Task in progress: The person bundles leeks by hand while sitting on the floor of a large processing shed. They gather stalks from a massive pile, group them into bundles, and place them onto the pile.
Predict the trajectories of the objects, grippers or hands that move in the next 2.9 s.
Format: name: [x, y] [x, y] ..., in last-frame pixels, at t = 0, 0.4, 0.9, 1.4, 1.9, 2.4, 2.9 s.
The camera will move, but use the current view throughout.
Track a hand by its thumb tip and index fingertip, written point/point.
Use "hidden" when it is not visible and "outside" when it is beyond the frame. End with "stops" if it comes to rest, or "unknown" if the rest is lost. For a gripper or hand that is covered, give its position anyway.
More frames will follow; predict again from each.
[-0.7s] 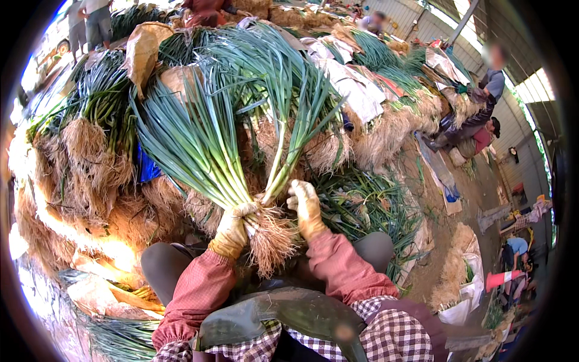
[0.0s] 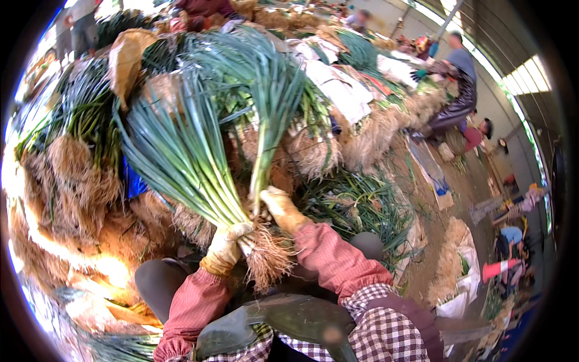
bunch of leeks: [210, 176] [208, 165] [202, 168] [202, 163] [190, 167] [202, 179] [191, 167]
left hand: [249, 227]/[251, 221] [240, 221]/[243, 210] [239, 222]/[241, 206] [239, 221]/[241, 219] [227, 216]/[232, 208] [246, 241]/[251, 225] [232, 221]/[237, 212]
right hand: [260, 191]/[253, 193] [247, 162]/[244, 164] [258, 137]/[270, 117] [237, 190]/[241, 192] [328, 160]/[322, 155] [250, 137]/[252, 130] [250, 190]/[250, 188]

